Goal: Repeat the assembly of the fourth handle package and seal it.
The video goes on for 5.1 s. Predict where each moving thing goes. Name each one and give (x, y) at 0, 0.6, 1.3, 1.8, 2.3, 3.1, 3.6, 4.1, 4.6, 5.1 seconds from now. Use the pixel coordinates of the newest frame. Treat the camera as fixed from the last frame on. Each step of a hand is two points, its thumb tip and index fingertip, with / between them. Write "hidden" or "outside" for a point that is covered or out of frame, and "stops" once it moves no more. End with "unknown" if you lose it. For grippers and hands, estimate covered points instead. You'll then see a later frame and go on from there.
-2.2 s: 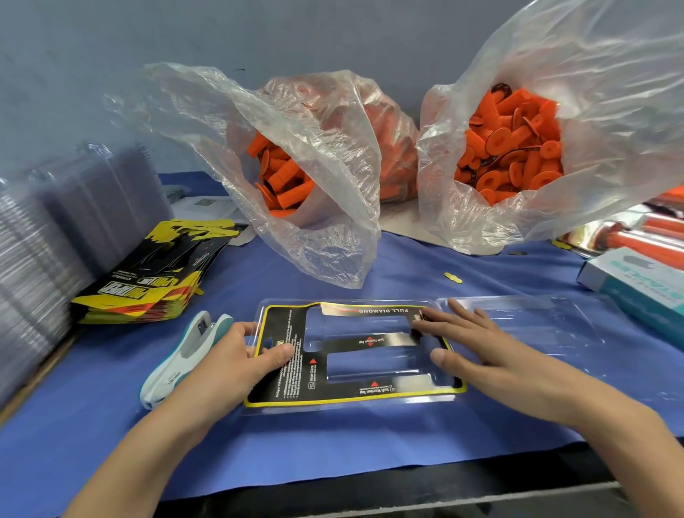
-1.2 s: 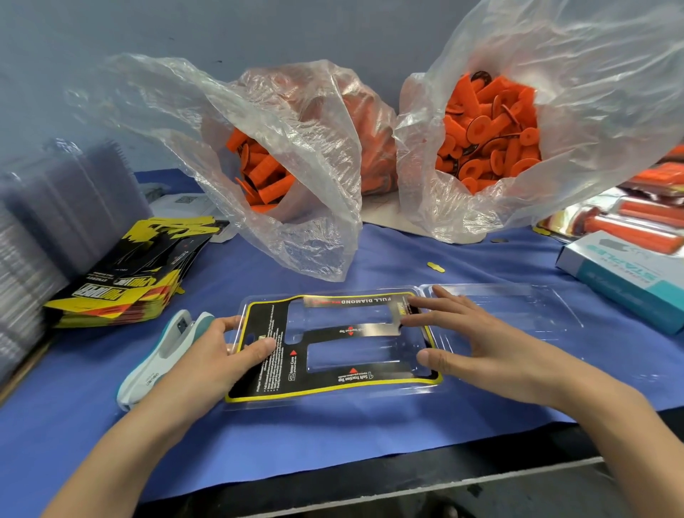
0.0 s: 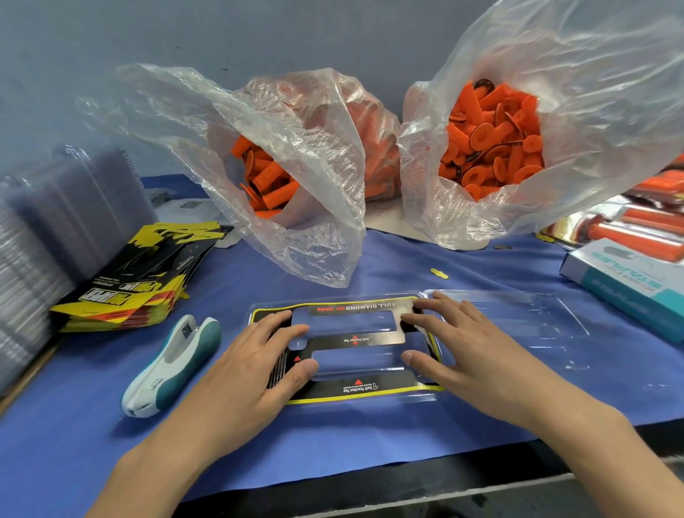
orange handlebar grip: hidden hidden hidden hidden hidden (257, 145) (319, 251) (330, 237) (364, 210) (340, 225)
left hand: (311, 362)/(313, 319) (216, 309)/(227, 295) (255, 276)/(264, 263) (283, 200)/(277, 190) unknown
right hand: (408, 352)/(396, 312) (391, 324)/(380, 287) (366, 270)/(362, 244) (374, 236)/(369, 224) (387, 239)/(380, 228) (377, 231)/(370, 218) (342, 244)/(324, 246) (333, 248)/(319, 243) (374, 208)/(347, 212) (345, 256)/(344, 234)

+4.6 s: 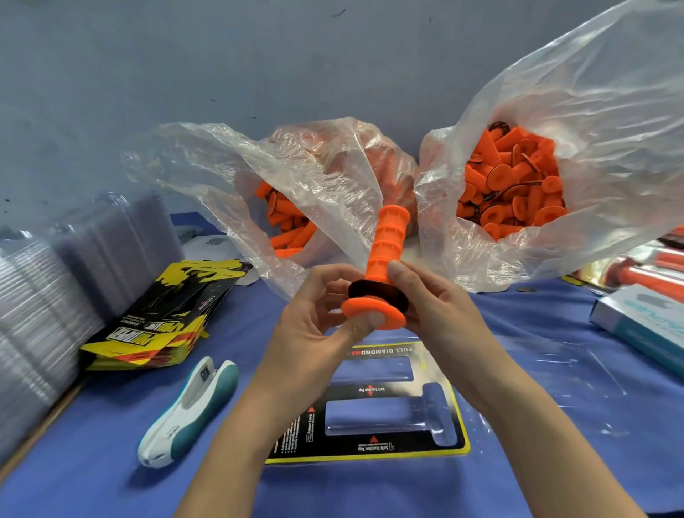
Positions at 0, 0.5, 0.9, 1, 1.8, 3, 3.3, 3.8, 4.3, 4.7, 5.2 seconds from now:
orange handlebar grip: (384, 265) (361, 278) (352, 289) (352, 293) (372, 316) (361, 363) (360, 365) (359, 367) (367, 371) stops
left hand: (385, 318)/(368, 279) (364, 310)/(356, 283) (355, 314)/(351, 295) (352, 314)/(345, 297) (327, 340)/(335, 326) (326, 388)/(322, 342) (325, 386)/(321, 342) (317, 363)/(327, 339) (356, 259)/(365, 250) (515, 215)/(516, 209) (492, 236)/(483, 232)
right hand: (393, 264)/(367, 265) (364, 312)/(363, 286) (353, 313)/(353, 298) (349, 314)/(351, 301) (408, 293)/(394, 280) (392, 372)/(389, 347) (391, 376)/(388, 348) (397, 362)/(391, 361) (402, 285)/(390, 282) (495, 275)/(504, 297) (538, 268)/(519, 273)

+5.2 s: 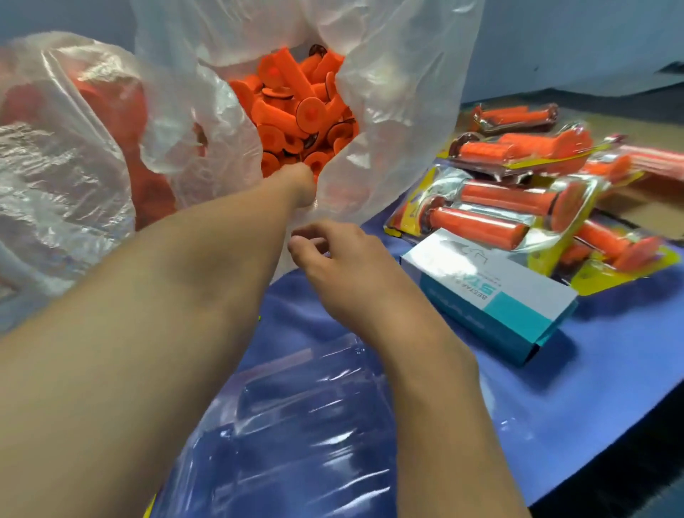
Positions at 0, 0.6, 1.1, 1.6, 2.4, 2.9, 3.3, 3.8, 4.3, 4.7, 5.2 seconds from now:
orange handlebar grip: hidden (270, 126) outside outside outside outside outside outside outside outside outside
left hand: (307, 191)/(302, 187) (266, 132)/(276, 143) outside outside outside outside outside outside/(39, 429) outside/(114, 494) outside outside
right hand: (297, 236)/(284, 246) (286, 238)/(279, 234) (44, 252)/(107, 177) outside outside outside outside (97, 469)/(65, 428) (172, 447)/(99, 447) (45, 515)/(100, 483) (73, 517)/(142, 507)

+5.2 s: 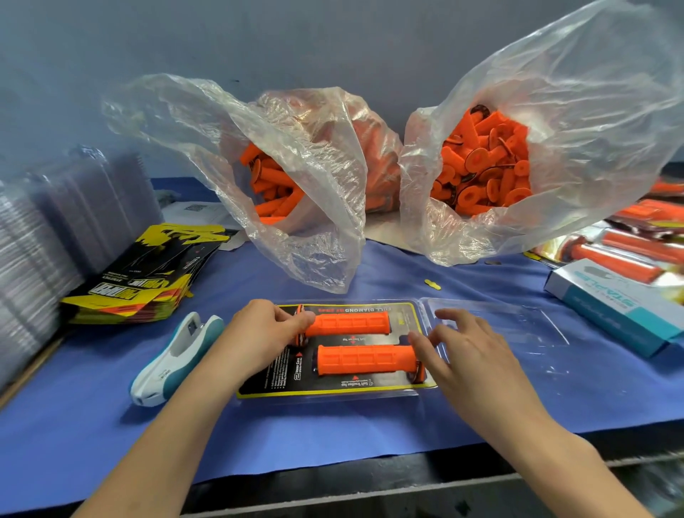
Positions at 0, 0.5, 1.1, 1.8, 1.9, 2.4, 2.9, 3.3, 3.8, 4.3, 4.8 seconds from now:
black and yellow printed card: (337, 347) (337, 347) (325, 351) (331, 352) (332, 353) (338, 351) (342, 352) (347, 345) (352, 344) (378, 338) (378, 338)
clear plastic clamshell: (408, 344) (408, 344) (416, 345) (352, 346) (339, 346) (341, 345) (345, 347) (350, 341) (353, 341) (379, 336) (380, 334)
orange handlebar grip: (344, 324) (344, 324) (333, 326) (345, 327) (347, 328) (349, 327) (348, 328) (352, 321) (352, 324) (382, 317) (376, 314)
orange handlebar grip: (369, 360) (369, 360) (358, 360) (367, 361) (369, 362) (368, 361) (368, 361) (378, 353) (377, 352) (406, 349) (406, 344)
left hand: (311, 306)/(286, 344) (258, 314)/(240, 308) (253, 333)/(248, 348) (263, 334)/(258, 350) (266, 335)/(263, 349) (247, 331)/(264, 348) (287, 350)/(282, 355) (293, 348)/(274, 337) (340, 369)/(332, 379) (297, 373)/(286, 374) (299, 368)/(287, 373)
right hand: (411, 339)/(421, 353) (535, 328)/(558, 310) (645, 333)/outside (415, 314)/(434, 260) (389, 333)/(386, 284) (354, 384)/(339, 361) (374, 390)/(339, 371) (377, 378)/(365, 377) (375, 372)/(368, 373) (398, 366)/(401, 372) (314, 390)/(313, 404)

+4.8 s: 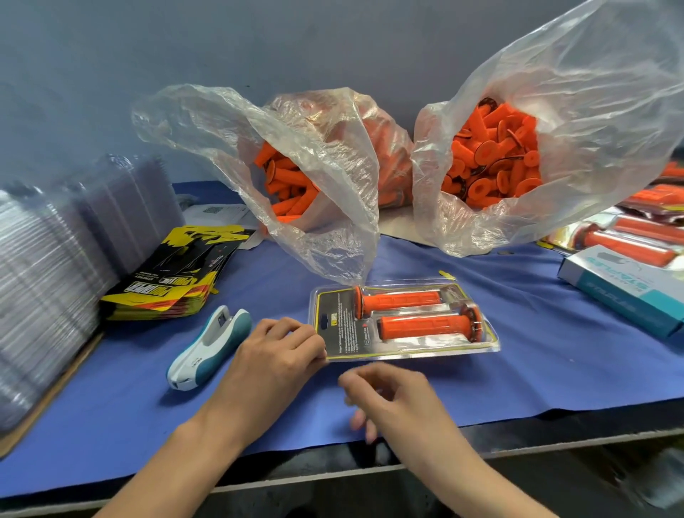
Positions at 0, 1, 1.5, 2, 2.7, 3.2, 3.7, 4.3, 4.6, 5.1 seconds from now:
black and yellow printed card: (401, 320) (396, 318) (406, 319) (405, 319) (401, 320) (400, 318) (399, 315) (369, 334) (359, 338) (379, 335)
clear plastic clamshell: (401, 320) (396, 318) (406, 319) (405, 319) (401, 320) (400, 318) (399, 315) (369, 334) (359, 338) (379, 335)
orange handlebar grip: (398, 300) (396, 301) (410, 300) (408, 302) (403, 303) (402, 300) (397, 299) (362, 309) (346, 312) (365, 313)
orange handlebar grip: (427, 326) (425, 324) (436, 327) (433, 328) (430, 327) (428, 325) (424, 320) (404, 321) (390, 306) (407, 305)
white and teal stapler: (208, 348) (219, 338) (295, 396) (325, 381) (335, 379) (336, 382) (326, 376) (226, 344) (217, 345) (217, 345)
left hand: (326, 353)/(314, 359) (249, 335)/(221, 339) (320, 347)/(334, 383) (342, 328)/(360, 369) (349, 326)/(365, 370) (348, 319)/(365, 361) (349, 320)/(362, 369) (260, 329)/(228, 345) (263, 291)/(269, 300) (330, 345)/(336, 359)
right hand: (342, 372)/(340, 385) (360, 344)/(359, 344) (365, 342)/(368, 340) (361, 344)/(359, 344) (360, 346)/(359, 356) (329, 317)/(336, 350) (341, 317)/(327, 342) (328, 368)/(321, 364) (371, 352)/(361, 362) (403, 344)/(396, 350)

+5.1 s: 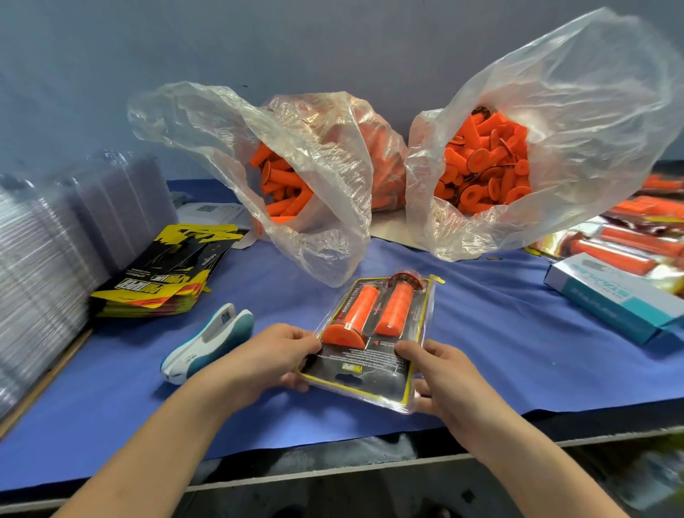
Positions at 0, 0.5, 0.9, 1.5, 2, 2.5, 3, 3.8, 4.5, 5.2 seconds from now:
black and yellow printed card: (369, 336) (366, 339) (367, 340) (369, 332) (370, 320) (366, 318) (375, 317) (374, 318) (375, 317) (371, 321)
clear plastic clamshell: (369, 336) (366, 339) (367, 340) (369, 332) (370, 320) (366, 318) (375, 317) (374, 318) (375, 317) (371, 321)
orange handlebar grip: (356, 314) (349, 320) (347, 325) (349, 327) (360, 326) (357, 324) (365, 323) (364, 322) (367, 323) (360, 326)
orange handlebar grip: (397, 307) (387, 311) (379, 309) (354, 298) (344, 299) (341, 298) (347, 298) (348, 299) (351, 299) (344, 299)
white and teal stapler: (207, 344) (207, 344) (207, 344) (207, 344) (207, 344) (207, 344) (250, 360) (345, 395) (358, 390) (365, 379)
left hand: (320, 345)/(326, 359) (323, 364)/(327, 361) (326, 359)/(327, 371) (333, 334)/(330, 339) (363, 343)/(361, 340) (354, 339)/(355, 334) (264, 292)/(247, 312) (367, 362)/(371, 407) (376, 350)/(387, 392) (378, 338)/(395, 373)
right hand: (392, 346)/(385, 351) (402, 353)/(392, 357) (408, 338)/(405, 354) (444, 305)/(435, 317) (416, 348)/(414, 346) (374, 347)/(376, 346) (385, 339)/(392, 337) (382, 345)/(384, 345) (386, 339)/(387, 342) (379, 349)/(383, 358)

